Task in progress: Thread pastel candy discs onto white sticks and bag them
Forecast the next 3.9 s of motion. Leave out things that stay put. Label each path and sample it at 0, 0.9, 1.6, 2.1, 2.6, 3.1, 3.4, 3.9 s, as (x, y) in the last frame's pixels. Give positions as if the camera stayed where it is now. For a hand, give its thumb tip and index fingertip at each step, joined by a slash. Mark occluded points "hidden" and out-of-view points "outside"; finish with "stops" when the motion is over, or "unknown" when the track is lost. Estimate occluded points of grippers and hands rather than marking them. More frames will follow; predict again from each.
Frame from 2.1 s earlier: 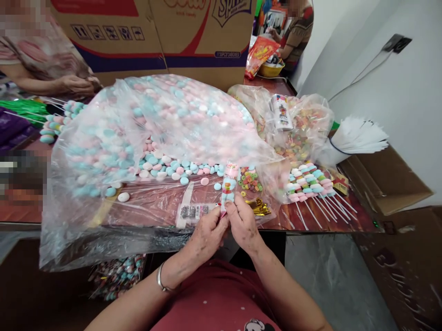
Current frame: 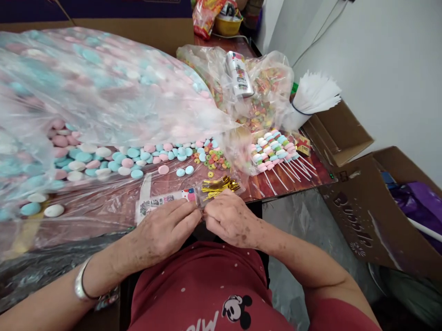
bagged pastel candy skewer: hidden (172, 220) (176, 224) (182, 223) (181, 221) (178, 216) (179, 215) (176, 220)
gold twist tie: hidden hidden hidden (249, 186) (204, 202) (188, 196) (185, 194) hidden
left hand: (193, 221)/(204, 221) (187, 204)/(180, 208) (191, 207)/(184, 212) (197, 207)/(191, 213) (196, 201)/(192, 206) (188, 195)/(183, 196) (188, 193)/(185, 199) (196, 197)/(192, 197)
right hand: (204, 213)/(210, 224) (269, 182)/(266, 187) (254, 194)/(256, 198) (249, 187)/(247, 194) (205, 190)/(203, 195) (198, 196)/(199, 203) (195, 197)/(194, 206) (193, 204)/(194, 203)

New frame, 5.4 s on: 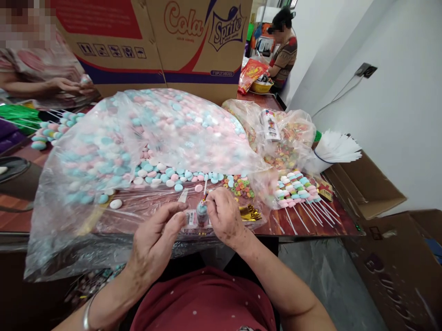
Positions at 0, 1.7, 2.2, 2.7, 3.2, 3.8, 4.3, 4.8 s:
clear printed candy bag: (191, 219) (191, 219) (202, 218) (199, 214) (209, 221) (227, 226) (221, 221) (203, 215)
pastel candy skewer: hidden hidden hidden hidden hidden hidden (292, 198) (244, 211)
right hand: (210, 199)/(204, 206) (213, 206)/(212, 210) (212, 208)/(213, 206) (210, 207)/(208, 207) (221, 217)/(218, 221) (269, 214)/(263, 211) (305, 217)/(299, 217) (275, 221)/(267, 216)

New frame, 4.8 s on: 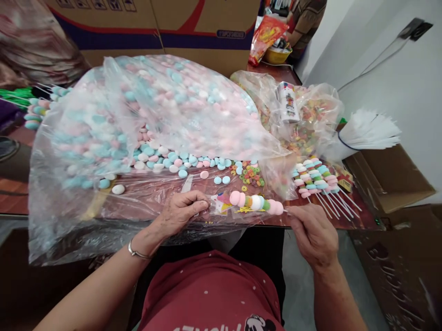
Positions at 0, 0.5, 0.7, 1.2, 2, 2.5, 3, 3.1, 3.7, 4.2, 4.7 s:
clear printed candy bag: (211, 206) (207, 207) (210, 211) (202, 210) hidden hidden (184, 177) (186, 177) (190, 182) (197, 185) (192, 184)
pastel candy skewer: (256, 203) (242, 205) (237, 211) (228, 210) (223, 214) (234, 211) (210, 208) (212, 207) (211, 203) (211, 198) (203, 200)
left hand: (208, 203)/(207, 210) (204, 202)/(199, 214) (207, 208)/(198, 220) (205, 202)/(203, 207) unknown
right hand: (292, 215)/(284, 210) (280, 210)/(272, 207) (272, 212)/(264, 212) (262, 216)/(256, 220) (251, 222)/(246, 227) (249, 220)/(243, 230) (236, 226)/(231, 232) (239, 226)/(232, 228) (233, 219)/(228, 228) (231, 223)/(224, 224) (224, 224)/(217, 227)

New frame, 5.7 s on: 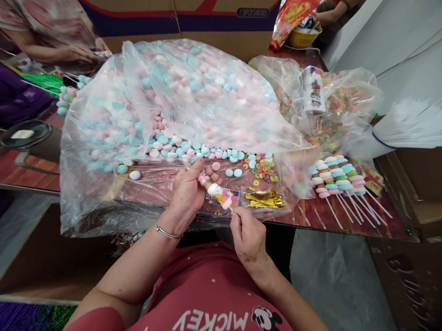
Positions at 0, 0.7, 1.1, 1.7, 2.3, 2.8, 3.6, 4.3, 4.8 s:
clear printed candy bag: (209, 185) (203, 179) (202, 178) (199, 188) (185, 236) (189, 243) hidden hidden (201, 225)
pastel candy skewer: (213, 188) (204, 181) (203, 179) (199, 188) (187, 236) (191, 243) hidden hidden (202, 224)
left hand: (207, 154)/(206, 165) (219, 164)/(210, 177) (223, 171)/(213, 177) (223, 186)/(215, 185) (214, 225)/(215, 235) (212, 243)/(212, 250) (217, 222)/(225, 227) (221, 232)/(228, 237) (215, 212)/(209, 216)
right hand: (235, 213)/(228, 213) (229, 214)/(223, 219) (230, 209)/(225, 214) (218, 207)/(216, 188) (219, 225)/(221, 225) (215, 231)/(219, 230) (229, 224)/(226, 220) (233, 230)/(236, 238) (293, 196)/(284, 195)

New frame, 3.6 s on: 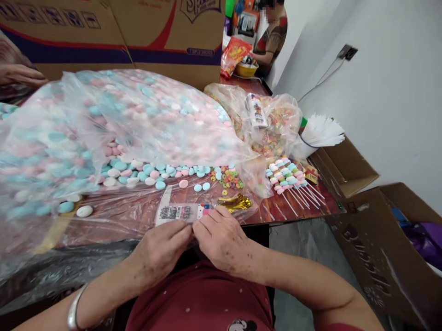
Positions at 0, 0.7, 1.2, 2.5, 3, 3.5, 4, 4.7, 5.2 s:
clear printed candy bag: hidden hidden (169, 246) (202, 242) (197, 242) (196, 241) (198, 239) (191, 240) (184, 243)
pastel candy skewer: hidden hidden (170, 244) (204, 240) (197, 240) (196, 239) (199, 237) (192, 239) (186, 243)
gold twist tie: hidden hidden (247, 201) (237, 201) (213, 217) (211, 219) (207, 214) hidden hidden
left hand: (186, 237)/(195, 240) (192, 247)/(201, 250) (183, 228)/(177, 234) (215, 225)/(209, 232) (211, 217)/(207, 219) (206, 217)/(200, 223) (211, 215)/(205, 223) (214, 222)/(210, 224) (211, 252)/(212, 242)
right hand: (198, 236)/(196, 233) (204, 240)/(209, 248) (253, 196)/(247, 197) (247, 202)/(244, 204) (225, 219)/(220, 222) (225, 220)/(220, 224) (216, 220)/(212, 227) (213, 228)/(205, 230) (220, 232)/(201, 238)

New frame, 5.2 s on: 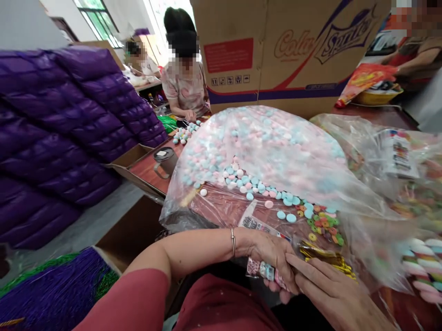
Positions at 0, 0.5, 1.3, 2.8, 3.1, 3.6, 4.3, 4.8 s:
clear printed candy bag: (264, 270) (262, 278) (295, 225) hidden hidden hidden hidden hidden
pastel candy skewer: (267, 271) (264, 278) (293, 230) hidden hidden hidden hidden hidden
clear printed candy bag: (262, 228) (262, 228) (262, 228) (262, 228) (263, 227) (277, 231) (277, 233) (295, 245)
left hand: (296, 307)/(294, 294) (293, 315)/(292, 301) (280, 209)/(304, 243) (193, 224)/(190, 225) (246, 232)/(249, 226) (266, 228)/(267, 229) (270, 221)/(268, 226) (280, 244)/(274, 249)

